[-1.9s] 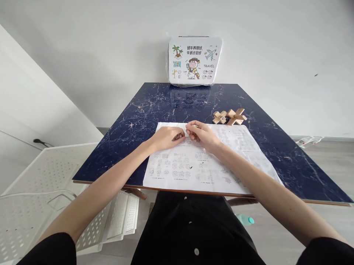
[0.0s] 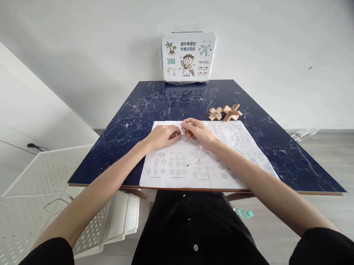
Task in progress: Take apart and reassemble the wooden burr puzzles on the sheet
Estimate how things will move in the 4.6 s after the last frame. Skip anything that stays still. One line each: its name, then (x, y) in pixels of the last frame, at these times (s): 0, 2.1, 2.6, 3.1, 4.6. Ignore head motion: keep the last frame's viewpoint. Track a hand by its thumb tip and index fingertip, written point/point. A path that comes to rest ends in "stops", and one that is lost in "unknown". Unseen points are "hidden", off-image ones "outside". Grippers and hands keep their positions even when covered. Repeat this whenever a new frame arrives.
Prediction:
darker wooden cross puzzle: (231, 113) (231, 113) (231, 113) (231, 113) (183, 119)
left hand: (180, 136)/(178, 138) (179, 136)/(178, 138) (179, 136)/(177, 138) (177, 136)/(176, 138) (179, 131)/(172, 111)

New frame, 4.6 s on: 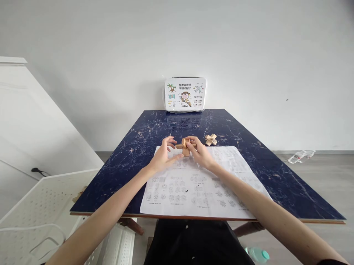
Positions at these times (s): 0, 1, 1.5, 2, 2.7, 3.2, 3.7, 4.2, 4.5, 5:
darker wooden cross puzzle: (186, 146) (179, 150) (178, 153) (177, 154) (176, 155) (177, 154) (179, 151) (178, 152) stops
left hand: (182, 156)/(176, 139) (178, 150)/(177, 144) (182, 161)/(181, 147) (181, 163)/(181, 145) (168, 142)/(162, 134) (171, 152)/(164, 141) (180, 159)/(178, 137) (181, 165)/(181, 142) (179, 163)/(177, 142) (179, 164)/(176, 143)
right hand: (187, 144)/(185, 141) (185, 151)/(184, 153) (184, 152)/(183, 156) (183, 155)/(187, 161) (183, 155)/(186, 162) (183, 154)/(186, 161) (183, 149)/(187, 159) (183, 150)/(187, 160) (188, 147)/(190, 156) (188, 147)/(192, 155)

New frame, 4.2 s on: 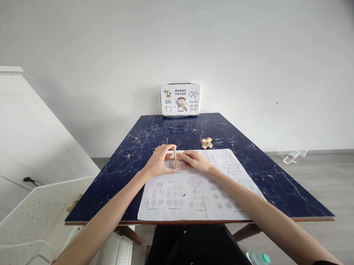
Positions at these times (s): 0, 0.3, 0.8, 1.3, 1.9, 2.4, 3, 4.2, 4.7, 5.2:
darker wooden cross puzzle: (175, 157) (173, 156) (173, 157) (171, 155) (164, 150) (164, 152) (165, 153) (172, 159) (168, 156) (164, 154)
notched wooden slat: hidden (179, 155) (180, 154) (181, 153) (184, 149) (178, 154) (177, 154) hidden hidden hidden
left hand: (179, 169)/(178, 147) (176, 168)/(174, 147) (177, 168)/(173, 147) (175, 166)/(171, 147) (171, 159)/(163, 144) (172, 159)/(164, 150) (172, 158)/(166, 147) (178, 166)/(178, 155) (174, 160)/(173, 151) (171, 156)/(168, 149)
right hand: (180, 155)/(184, 165) (185, 151)/(187, 160) (185, 151)/(189, 160) (187, 149)/(191, 158) (191, 145)/(196, 154) (182, 156)/(187, 161) (182, 162)/(179, 154) (182, 164)/(175, 158) (183, 163)/(177, 157) (189, 151)/(189, 143)

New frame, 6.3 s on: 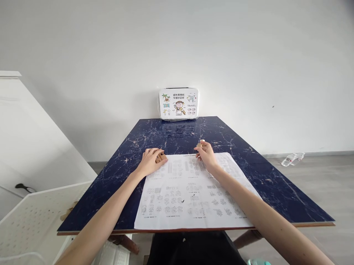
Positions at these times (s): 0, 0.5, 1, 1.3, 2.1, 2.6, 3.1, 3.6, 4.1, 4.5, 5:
darker wooden cross puzzle: (160, 158) (161, 159) (153, 153) stops
light wooden burr puzzle: (201, 145) (192, 147) (176, 162) (174, 164) (172, 164) (173, 158) (172, 159) (172, 161) (171, 162) (173, 165) (172, 169)
left hand: (167, 159)/(165, 152) (167, 160)/(165, 151) (179, 174)/(178, 154) (180, 176)/(178, 158) (179, 174)/(176, 158) (177, 166)/(175, 152) (177, 167)/(176, 157) (177, 167)/(176, 163) (177, 169)/(175, 159) (174, 169)/(174, 172) (171, 172)/(175, 176)
right hand: (197, 149)/(201, 144) (193, 147)/(193, 147) (182, 158)/(181, 161) (179, 162)/(179, 163) (176, 164)/(178, 164) (177, 162)/(179, 159) (178, 158)/(178, 159) (177, 159)/(179, 162) (177, 159)/(179, 161) (177, 161)/(175, 161) (175, 165)/(172, 164)

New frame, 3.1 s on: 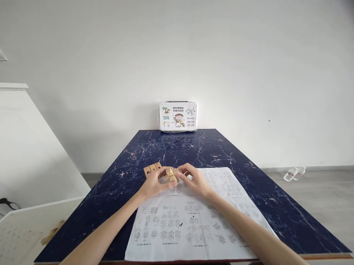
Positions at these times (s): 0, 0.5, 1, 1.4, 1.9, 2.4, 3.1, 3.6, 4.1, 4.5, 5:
light wooden burr puzzle: (172, 175) (172, 177) (171, 178) (173, 182) (172, 187) (171, 190) (156, 184) (160, 177) (165, 180) (171, 175) (173, 176)
left hand: (176, 183)/(176, 171) (176, 184)/(176, 178) (177, 185)/(175, 174) (174, 186)/(173, 188) (171, 190)/(174, 194) (171, 188)/(176, 191) (167, 165)/(168, 179) (162, 160)/(163, 170) (168, 171)/(171, 172) (171, 170)/(174, 171) (171, 171)/(176, 170)
right hand: (178, 173)/(178, 174) (177, 175)/(179, 178) (177, 175)/(179, 177) (177, 177)/(175, 177) (175, 181)/(172, 180) (173, 184)/(169, 183) (175, 176)/(178, 180) (171, 185)/(171, 178) (173, 181)/(170, 179) (178, 173)/(176, 173) (179, 170)/(177, 174)

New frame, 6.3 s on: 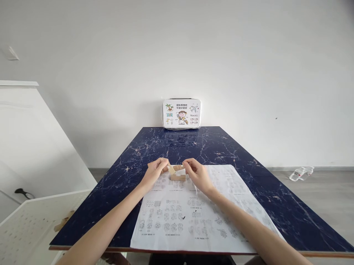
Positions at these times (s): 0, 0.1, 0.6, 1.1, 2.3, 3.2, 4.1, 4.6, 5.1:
light wooden burr puzzle: (172, 172) (172, 172) (172, 178) (172, 179) (170, 178) (168, 178) (169, 178) (164, 178) (164, 178)
left hand: (168, 160)/(169, 168) (169, 161)/(167, 170) (174, 179)/(167, 182) (175, 179)/(168, 179) (176, 184)/(176, 173) (173, 180)/(175, 176) (177, 180)/(174, 177) (154, 157)/(155, 161) (159, 160)/(163, 162)
right hand: (185, 163)/(183, 167) (186, 163)/(184, 166) (184, 170)/(183, 169) (180, 176)/(180, 174) (183, 170)/(182, 171) (182, 173)/(180, 173) (185, 172)/(182, 173) stops

